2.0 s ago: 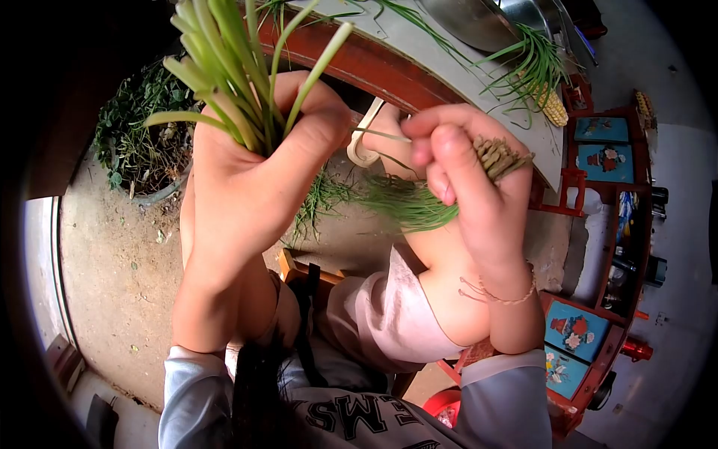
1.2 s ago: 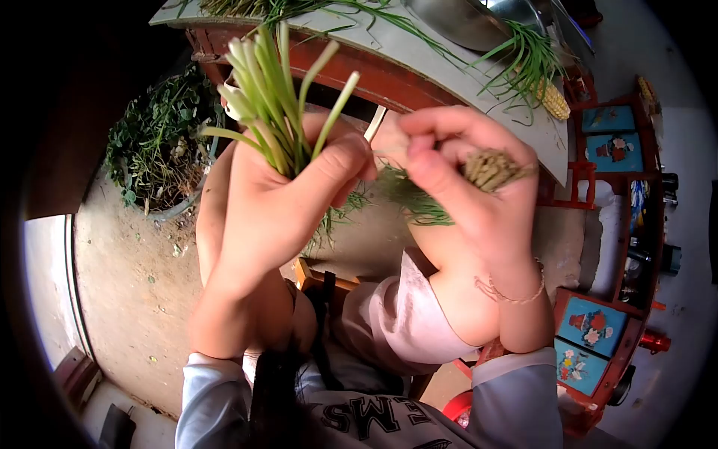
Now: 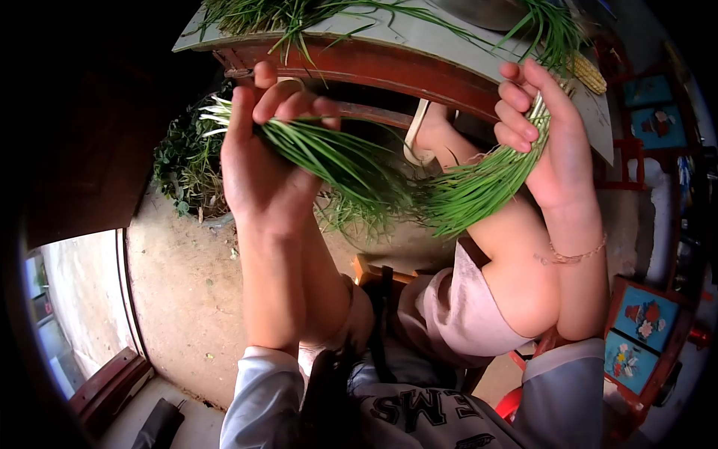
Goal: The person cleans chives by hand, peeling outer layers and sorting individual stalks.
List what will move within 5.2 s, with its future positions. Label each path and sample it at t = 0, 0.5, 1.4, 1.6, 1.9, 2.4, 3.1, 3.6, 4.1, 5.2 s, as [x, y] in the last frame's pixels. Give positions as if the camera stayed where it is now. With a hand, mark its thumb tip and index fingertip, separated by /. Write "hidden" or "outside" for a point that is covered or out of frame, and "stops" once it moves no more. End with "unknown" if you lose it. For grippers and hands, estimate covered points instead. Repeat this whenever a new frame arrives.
bunch of peeled chives with white ends: [309, 146] [388, 154] [375, 143] [303, 127] [274, 128] [313, 135] [267, 112] [326, 135] [343, 135] [357, 130]
bunch of unpeeled chives with brown ends: [507, 171] [482, 185] [468, 168] [463, 156] [485, 154] [473, 154] [480, 170] [479, 165] [479, 163] [481, 146]
single chive stalk: hidden hidden hidden [409, 130] [374, 136] [403, 129] [427, 156] [419, 147] [417, 139] [413, 128]
left hand: [242, 83]/[261, 66] [458, 167]/[448, 155] [439, 150]/[435, 136] [373, 110]/[379, 105] [327, 94]/[343, 90] [402, 135]/[394, 131] [318, 89]/[317, 100] [412, 138]/[403, 134] [396, 129]/[402, 139] [391, 111]/[441, 108]
right hand: [532, 66]/[499, 74] [558, 71]/[514, 104] [532, 72]/[461, 95] [532, 66]/[483, 98] [441, 111]/[440, 127] [414, 150]/[415, 156] [442, 164]/[438, 179] [435, 159]/[433, 175] [426, 151]/[419, 175] [421, 120]/[408, 120]

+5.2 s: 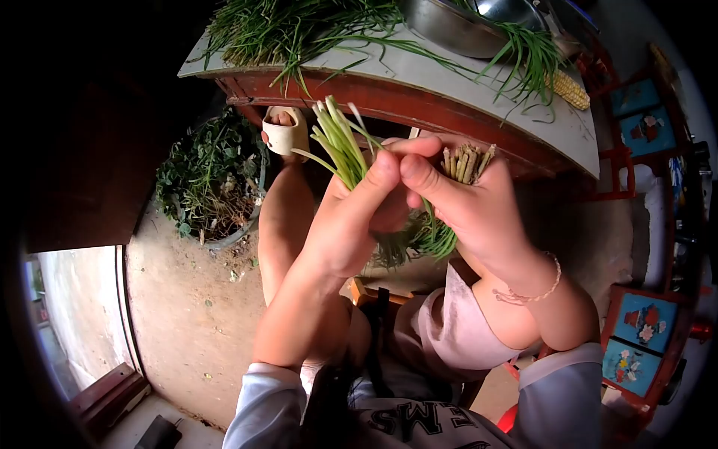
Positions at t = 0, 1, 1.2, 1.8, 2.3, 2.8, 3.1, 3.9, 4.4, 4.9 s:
bunch of peeled chives with white ends: [352, 168] [284, 187] [286, 191] [375, 185] [369, 177] [362, 172] [333, 165] [328, 162] [334, 164] [336, 168]
bunch of unpeeled chives with brown ends: [454, 180] [476, 207] [489, 199] [486, 205] [465, 194] [460, 201] [462, 193] [467, 183] [476, 184] [494, 184]
single chive stalk: [398, 166] [336, 170] [375, 170] hidden hidden hidden hidden hidden hidden hidden
single chive stalk: hidden hidden hidden hidden hidden hidden [402, 139] [409, 150] [411, 151] [417, 165]
left hand: [380, 152]/[423, 146] [209, 131]/[208, 149] [212, 130]/[212, 109] [436, 192]/[430, 181] [426, 187]/[421, 177] [429, 180]/[420, 170] [403, 165]/[396, 154] [389, 155]/[389, 148] [413, 168]/[398, 158] [406, 184]/[394, 179]
right hand: [404, 162]/[394, 159] [438, 186]/[440, 192] [464, 141]/[447, 152] [505, 129]/[459, 121] [483, 126]/[425, 120] [443, 160]/[401, 153] [445, 148]/[414, 143] [421, 179]/[424, 178] [421, 166]/[425, 168] [483, 117]/[480, 121]

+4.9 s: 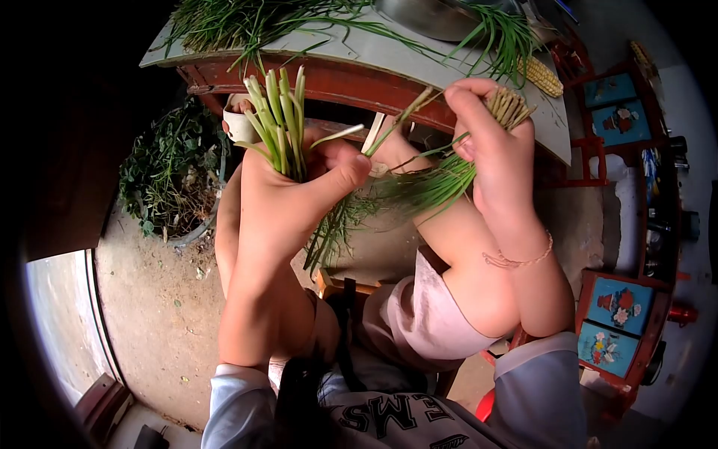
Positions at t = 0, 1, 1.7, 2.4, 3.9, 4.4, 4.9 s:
bunch of peeled chives with white ends: [287, 152] [255, 162] [272, 170] [284, 166] [245, 150] [232, 150] [256, 157]
bunch of unpeeled chives with brown ends: [462, 166] [424, 157] [423, 155] [423, 157] [453, 163] [420, 150] [416, 146]
single chive stalk: [376, 146] [349, 143] [361, 144] [370, 140] [338, 135] [311, 133] [347, 136]
left hand: [364, 166]/[351, 161] [329, 173]/[326, 166] [339, 171]/[337, 177] [342, 165]/[346, 168] [307, 149]/[299, 149] [304, 156]/[288, 148] [335, 162]/[321, 158]
right hand: [450, 94]/[448, 99] [348, 152]/[354, 149] [362, 147]/[368, 154] [375, 156]/[377, 149] [423, 135]/[428, 142] [368, 160]/[378, 153] [342, 140]/[351, 136]

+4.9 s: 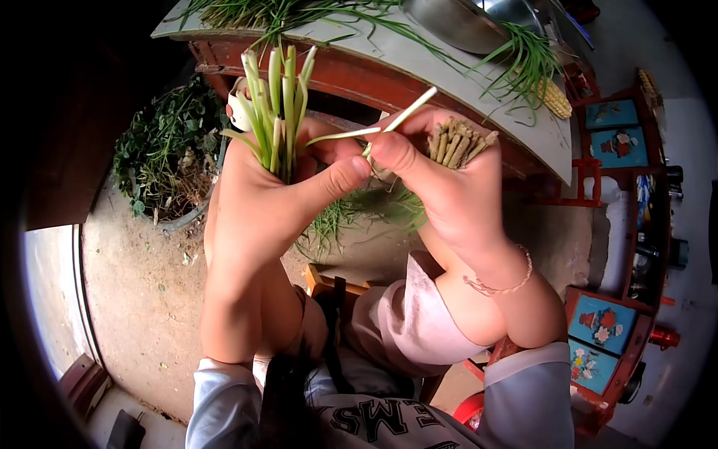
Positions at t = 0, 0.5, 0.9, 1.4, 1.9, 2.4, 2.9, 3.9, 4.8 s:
bunch of peeled chives with white ends: [278, 146] [292, 151] [232, 133] [253, 129] [256, 152] [233, 154] [216, 172] [273, 145] [174, 135]
bunch of unpeeled chives with brown ends: [449, 157] [448, 163] [434, 169] [418, 184] [402, 197] [447, 193] [444, 185] [405, 198] [427, 173]
single chive stalk: [379, 137] [379, 145] [373, 162] [352, 148] [304, 147] [292, 117] hidden hidden hidden
left hand: [363, 162]/[347, 157] [370, 166]/[371, 161] [312, 116]/[317, 111] [299, 104]/[338, 101] [221, 85]/[255, 92] [174, 93]/[186, 88] [149, 97]/[138, 136] [359, 145]/[357, 129] [229, 98]/[235, 93]
right hand: [376, 141]/[382, 138] [386, 134]/[383, 146] [373, 158]/[372, 162] [359, 168]/[354, 175] [357, 193]/[357, 212] [413, 145]/[408, 164] [411, 149]/[403, 141] [381, 198]/[363, 148] [420, 129]/[389, 132]

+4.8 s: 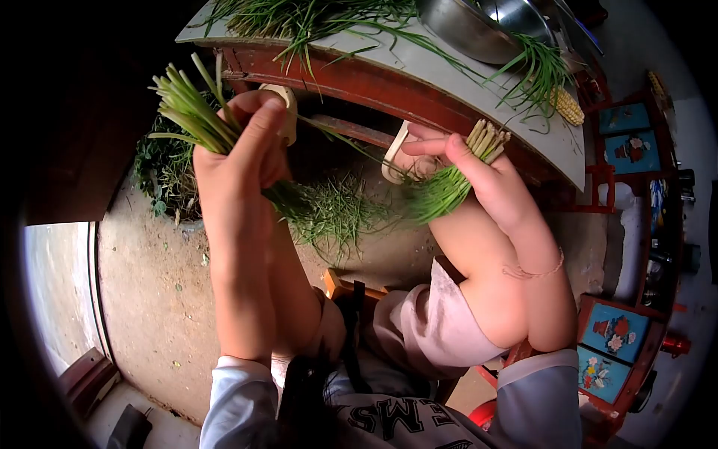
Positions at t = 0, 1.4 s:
bunch of peeled chives with white ends: [219, 135] [292, 143]
single chive stalk: [337, 136] [403, 179]
left hand: [275, 103]/[279, 99] [350, 133]/[347, 130]
right hand: [448, 138]/[418, 141] [417, 189]/[419, 204]

